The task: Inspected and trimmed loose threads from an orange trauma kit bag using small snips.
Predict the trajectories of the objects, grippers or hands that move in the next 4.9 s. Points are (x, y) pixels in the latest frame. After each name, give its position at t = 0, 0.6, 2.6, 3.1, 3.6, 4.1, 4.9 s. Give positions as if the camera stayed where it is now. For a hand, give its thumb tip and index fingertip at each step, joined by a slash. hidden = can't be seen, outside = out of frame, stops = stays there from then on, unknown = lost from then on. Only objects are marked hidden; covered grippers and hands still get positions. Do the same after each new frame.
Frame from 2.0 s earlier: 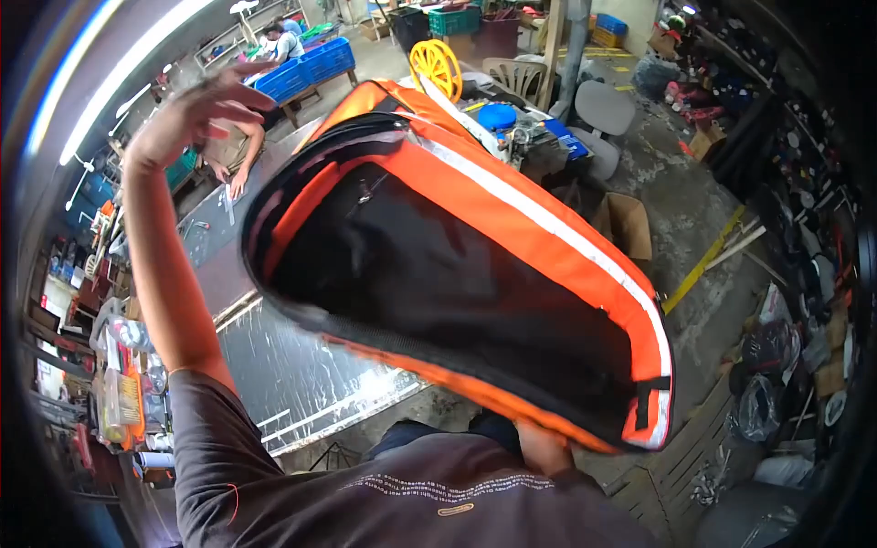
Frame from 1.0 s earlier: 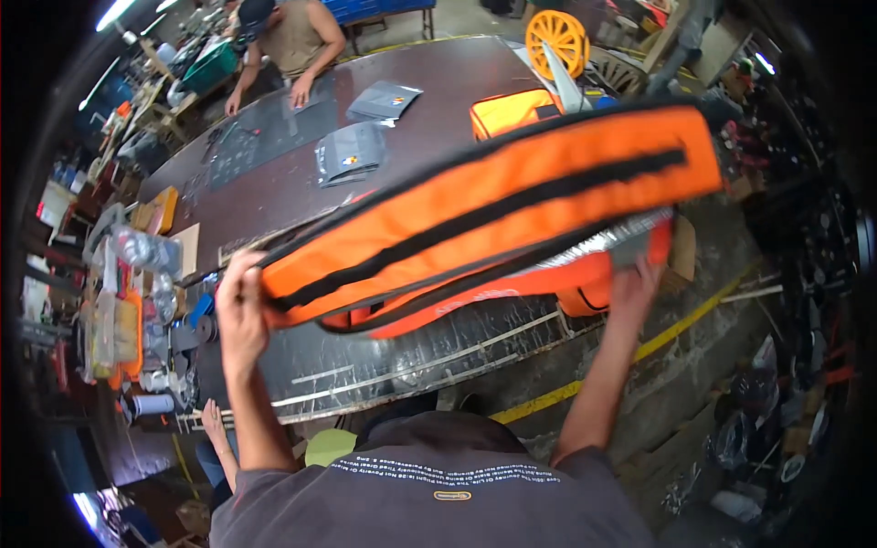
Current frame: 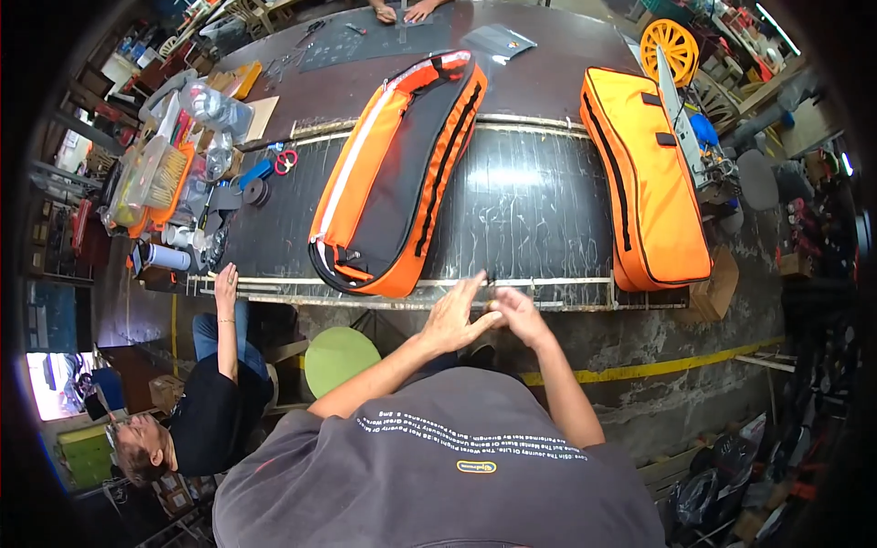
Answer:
orange trauma kit bag: (397, 175) (397, 175) (397, 175) (392, 184) (384, 184) (427, 172) (418, 151)
small black thread snips: (491, 303) (523, 248) (523, 248) (523, 248) hidden hidden hidden
left hand: (491, 316)/(483, 281) (427, 366)/(417, 375) (357, 312)/(349, 294) (273, 250)/(290, 234) (259, 265)/(279, 244) (383, 293)/(388, 286) (339, 251)/(332, 227)
right hand: (493, 303)/(489, 294) (480, 344)/(479, 342) (423, 336)/(429, 337) (488, 263)/(502, 265) (486, 236)/(500, 240) (561, 223)/(566, 221) (530, 238)/(539, 234)

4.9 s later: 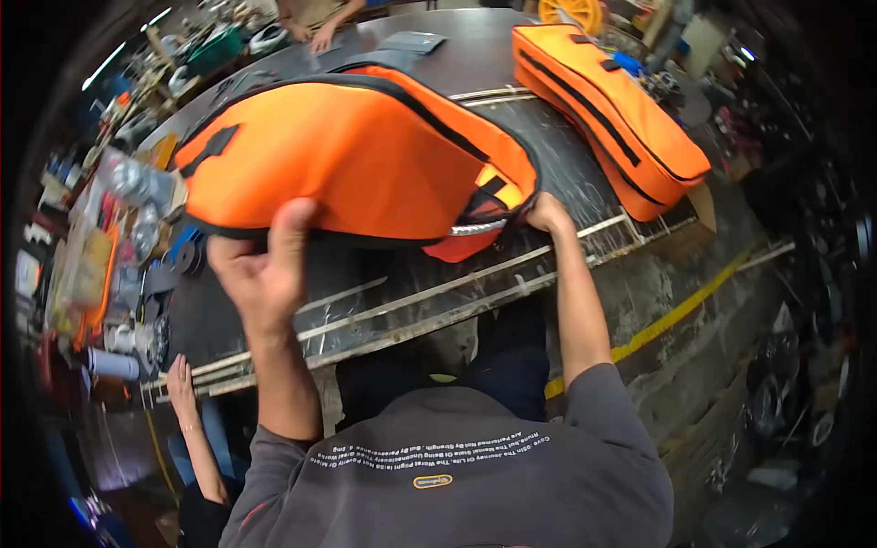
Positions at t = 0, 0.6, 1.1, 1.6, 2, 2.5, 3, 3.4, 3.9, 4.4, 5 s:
orange trauma kit bag: (363, 162) (364, 139) (370, 139) (398, 121) (402, 142) (384, 185) (375, 205) (379, 176) (391, 210) (397, 232) (395, 221)
small black thread snips: hidden (526, 208) (586, 179) hidden hidden hidden hidden (536, 196) (474, 267) (490, 321) (490, 307)
left hand: (302, 208)/(283, 174) (403, 188)/(375, 155) (558, 159)/(543, 149) (354, 101)/(329, 88) (403, 217)/(386, 200) (439, 278)/(421, 257) (370, 249)/(392, 228) (350, 169)/(372, 162) (396, 275)/(433, 304) (412, 309)/(414, 299) (419, 266)/(419, 264)
right hand: (521, 213)/(527, 207) (535, 199)/(538, 193) (552, 187)/(566, 143) (482, 161)/(493, 153) (495, 159)/(507, 156) (476, 86)/(481, 73) (543, 237)/(538, 233) (498, 183)/(503, 154) (465, 255)/(469, 238) (472, 320)/(490, 300) (470, 256)/(490, 270)

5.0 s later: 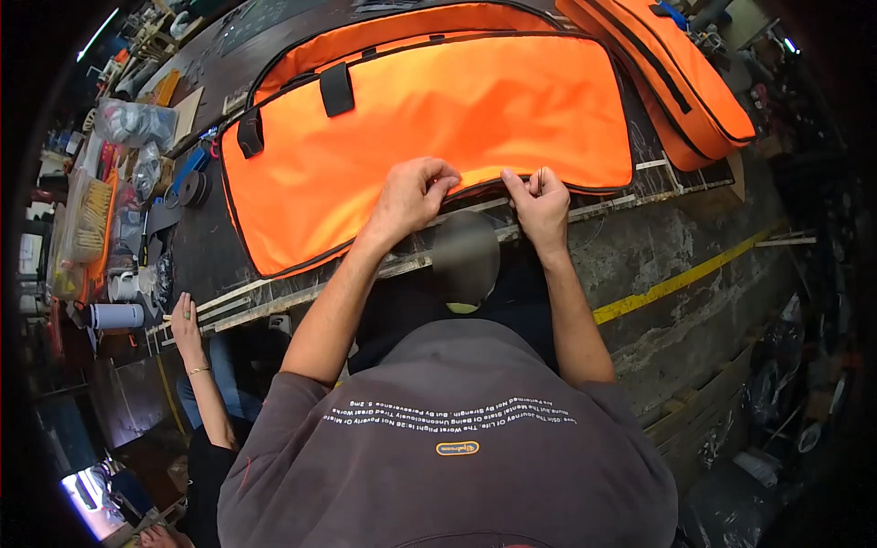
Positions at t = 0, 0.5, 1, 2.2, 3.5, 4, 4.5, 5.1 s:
orange trauma kit bag: (425, 134) (426, 135) (427, 137) (427, 142) (435, 138) (444, 136) (433, 129) (419, 137)
small black thread snips: (529, 234) (529, 223) (510, 244) (490, 247) (505, 227) hidden hidden (505, 223)
left hand: (452, 183)/(451, 181) (450, 207)/(463, 196) (458, 220)/(454, 214) (456, 238)/(451, 234) (455, 195)/(456, 186) (458, 212)/(452, 210) (274, 218)/(272, 213) (354, 237)/(355, 228)
right hand: (507, 177)/(529, 194) (502, 209)/(520, 217) (496, 244)/(506, 222) (483, 244)/(493, 238) (474, 215)/(476, 229) (539, 204)/(539, 220) (622, 194)/(622, 191) (485, 220)/(490, 213)

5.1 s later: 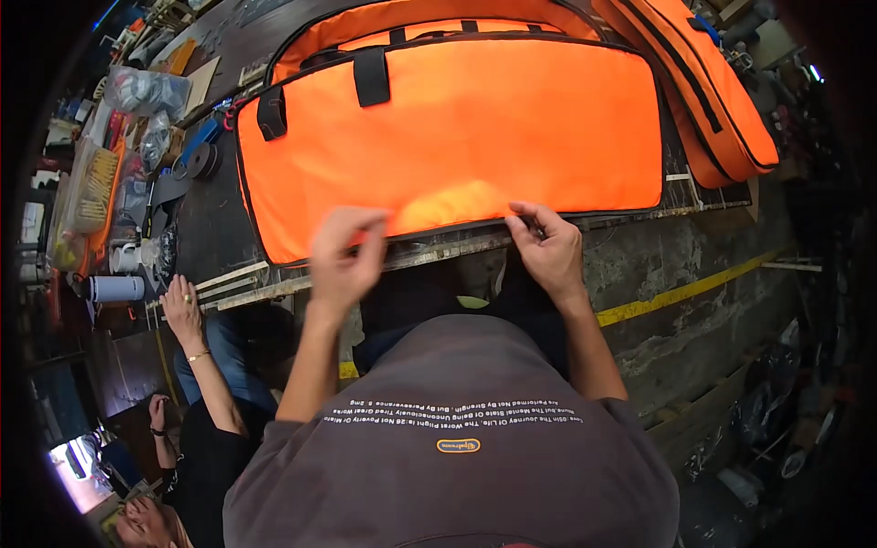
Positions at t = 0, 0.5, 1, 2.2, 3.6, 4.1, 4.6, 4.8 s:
small black thread snips: (530, 223) (526, 196) (526, 200) (481, 220) (551, 208) (552, 212) (459, 250) (471, 234)
left hand: (374, 225)/(377, 216) (475, 211)/(482, 203) (477, 220)/(475, 212) (245, 232)/(246, 225) (338, 279)/(333, 277) (294, 272)/(298, 274) (314, 283)/(320, 272) (325, 268)/(333, 256)
right hand: (510, 218)/(515, 211) (506, 198)/(521, 200) (507, 205)/(526, 199) (462, 224)/(482, 207) (524, 208)/(545, 199) (522, 215)/(544, 199) (448, 246)/(448, 236) (461, 243)/(463, 221)

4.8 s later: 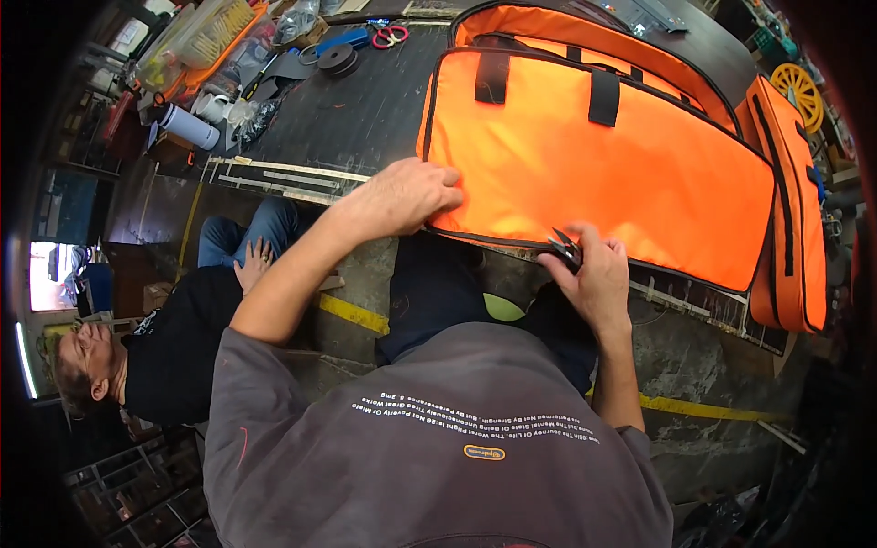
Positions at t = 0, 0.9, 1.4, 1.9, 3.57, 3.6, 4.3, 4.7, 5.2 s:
small black thread snips: (565, 249) (452, 239) (459, 244) (481, 233) (437, 228) (436, 228) (469, 217) (490, 211) (552, 125)
left hand: (421, 208)/(435, 202) (433, 206)/(432, 202) (417, 198)/(425, 183) (429, 213)/(424, 204) (441, 196)/(440, 192) (441, 196)/(440, 192) (446, 200)/(448, 197) (487, 109)/(490, 90) (404, 117)/(402, 120)
right hand: (553, 252)/(564, 234) (441, 239)/(458, 234) (445, 243)/(462, 236) (469, 239)/(485, 221) (440, 233)/(450, 234) (440, 233)/(450, 234) (436, 230)/(448, 233) (475, 215)/(495, 192) (543, 124)/(551, 123)

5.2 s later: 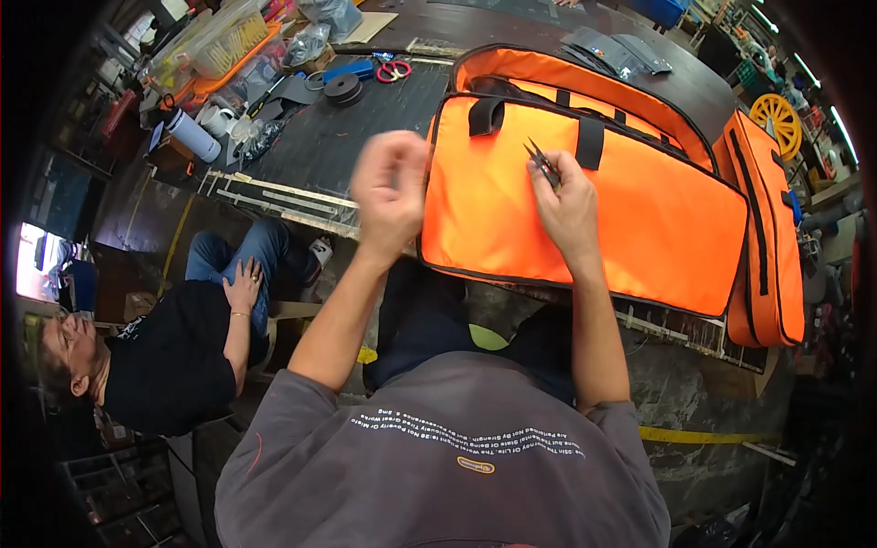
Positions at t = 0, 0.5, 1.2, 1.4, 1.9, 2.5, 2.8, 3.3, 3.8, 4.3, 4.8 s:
small black thread snips: (543, 164) (497, 152) (505, 125) (497, 116) (535, 69) (535, 72) (526, 82) (524, 83) (530, 77) (628, 135) (599, 169)
left hand: (414, 149)/(413, 152) (430, 256)/(428, 270) (489, 120)/(492, 120) (485, 119)/(492, 124) (484, 136)/(477, 147) (488, 200)/(468, 205) (486, 131)/(466, 136) (469, 114)/(470, 117) (494, 134)/(492, 126) (397, 95)/(402, 111) (562, 158)/(562, 148)
right hand: (535, 163)/(542, 163) (502, 153)/(502, 139) (509, 121)/(504, 108) (501, 118)/(502, 110) (517, 71)/(524, 79) (517, 71)/(526, 79) (514, 86)/(523, 88) (511, 89)/(520, 87) (523, 78)/(533, 73) (604, 124)/(622, 112) (593, 168)/(595, 158)

